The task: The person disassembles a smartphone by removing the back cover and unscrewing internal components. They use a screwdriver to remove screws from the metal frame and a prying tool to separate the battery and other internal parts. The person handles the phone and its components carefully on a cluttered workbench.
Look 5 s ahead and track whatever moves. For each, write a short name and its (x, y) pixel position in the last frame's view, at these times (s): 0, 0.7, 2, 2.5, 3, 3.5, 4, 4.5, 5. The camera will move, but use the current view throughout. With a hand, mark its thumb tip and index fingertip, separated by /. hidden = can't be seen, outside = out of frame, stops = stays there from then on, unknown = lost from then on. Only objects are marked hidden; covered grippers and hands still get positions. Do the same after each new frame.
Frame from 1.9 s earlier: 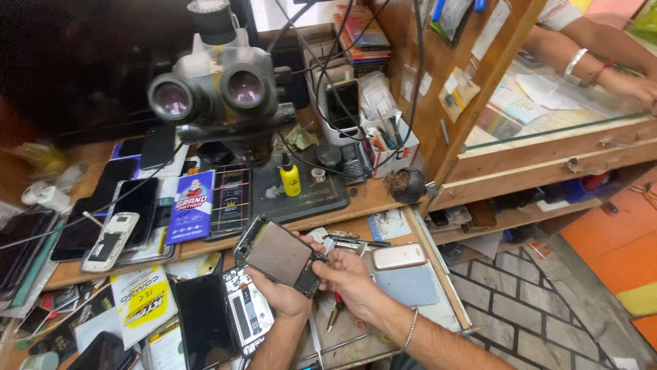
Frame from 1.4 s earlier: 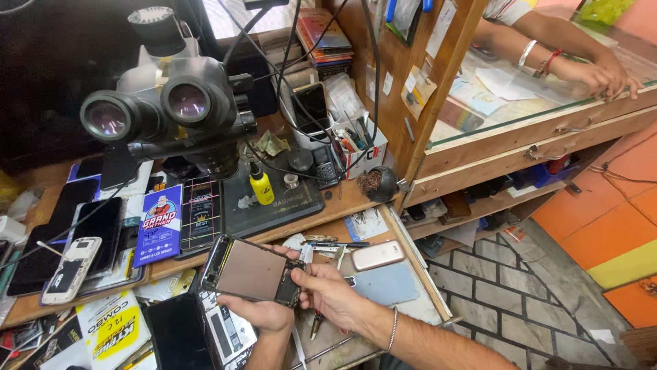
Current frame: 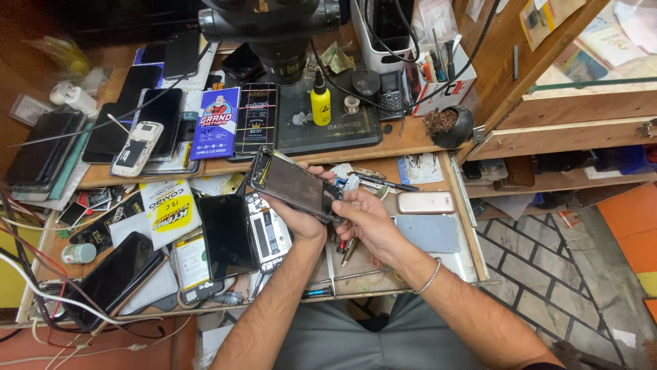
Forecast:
opened smartphone chassis: (296, 187) (293, 180) (364, 174) (346, 218) (353, 224) (348, 218) stops
phone display panel with metallic back: (295, 184) (333, 180) hidden hidden hidden hidden hidden hidden hidden
black motherboard cover: hidden (321, 201) (392, 159) (350, 183) (363, 189) (357, 186) (352, 185) stops
silver phone battery with yellow edges: hidden (285, 172) (356, 178) (345, 227) (351, 232) (346, 229) stops
left hand: (259, 194)/(304, 164) (261, 186)/(306, 164) (328, 191)/(355, 171) (320, 185)/(366, 193) (324, 188)/(362, 176) (330, 182)/(356, 164) (323, 179)/(356, 164) (326, 178)/(360, 166) (328, 180)/(354, 170)
right hand: (338, 204)/(338, 201) (364, 193)/(346, 184) (397, 170)/(397, 150) (369, 188)/(372, 165) (367, 199)/(372, 166) (361, 206)/(382, 184) (366, 210)/(381, 182) (371, 199)/(377, 192) (358, 226)/(363, 192)

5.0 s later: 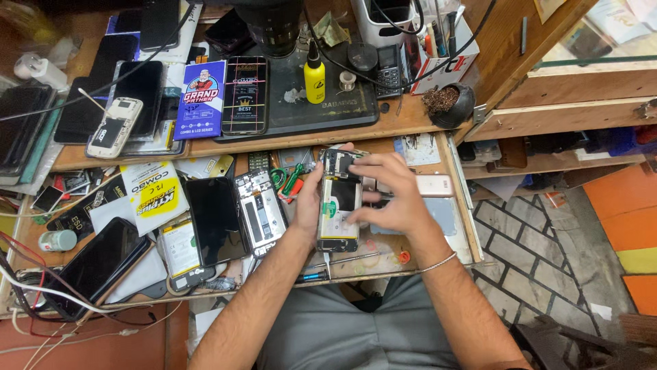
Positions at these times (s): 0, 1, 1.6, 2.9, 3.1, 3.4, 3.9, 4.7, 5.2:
right hand: (353, 208)/(357, 173) (359, 190)/(361, 174) (366, 192)/(364, 183) (359, 206)/(366, 192) (368, 199)/(378, 186) (370, 201)/(397, 170) (364, 201)/(382, 178) (344, 231)/(360, 172) (360, 187)/(360, 179)

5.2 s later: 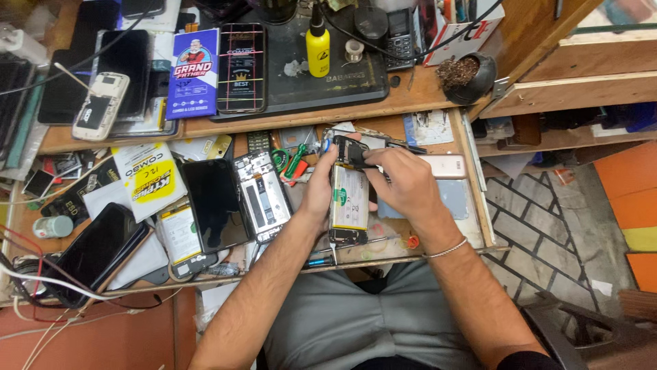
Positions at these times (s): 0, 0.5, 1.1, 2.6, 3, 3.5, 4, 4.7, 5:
opened smartphone chassis: (350, 191) (348, 190) (343, 186) (347, 175) (347, 179) (339, 178) stops
black motherboard cover: (352, 153) (357, 156) hidden (355, 164) (360, 170) (352, 173) (408, 146) (400, 186) (396, 206)
silver phone battery with yellow edges: (350, 199) (347, 199) (341, 195) hidden hidden hidden (339, 191) stops
left hand: (331, 145)/(360, 138) (333, 144)/(363, 142) (323, 140)/(357, 124) (338, 186)/(350, 141) (331, 188)/(347, 148) (319, 174)/(339, 138) (300, 149)/(326, 118) (311, 146)/(341, 119) (305, 144)/(333, 116)
right hand: (370, 168)/(371, 159) (378, 156)/(379, 154) (409, 143)/(390, 158) (369, 155)/(364, 155) (367, 153)/(357, 156) (363, 153)/(357, 157) (424, 135)/(435, 125) (342, 165)/(349, 148) (345, 162)/(346, 153)

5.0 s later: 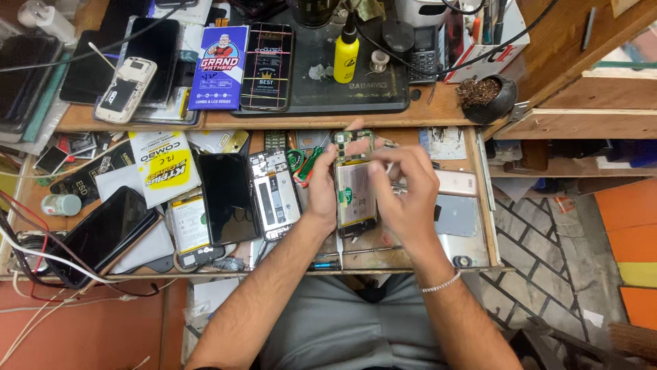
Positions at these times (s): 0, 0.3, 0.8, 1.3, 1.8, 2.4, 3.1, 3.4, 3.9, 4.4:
opened smartphone chassis: (355, 183) (349, 169) (343, 165) (352, 182) (348, 181) (351, 177) (354, 181) (363, 169) (371, 164) (374, 163)
silver phone battery with yellow edges: (355, 192) (351, 177) (347, 176) (377, 183) (394, 179) (388, 179) hidden hidden hidden hidden
left hand: (331, 145)/(360, 121) (322, 144)/(348, 117) (329, 147)/(342, 115) (329, 139)/(354, 119) (316, 131)/(358, 118) (331, 143)/(357, 139) (316, 141)/(356, 132) (351, 150)/(362, 137) (363, 170)/(367, 142) (364, 169)/(369, 141)
right hand: (370, 167)/(373, 158) (345, 201)/(349, 187) (345, 198)/(351, 193) (383, 181)/(384, 194) (421, 163)/(413, 165) (397, 176)/(382, 173) (385, 189)/(380, 165) (382, 179)/(383, 150) (391, 177)/(397, 154) (398, 179)/(398, 160)

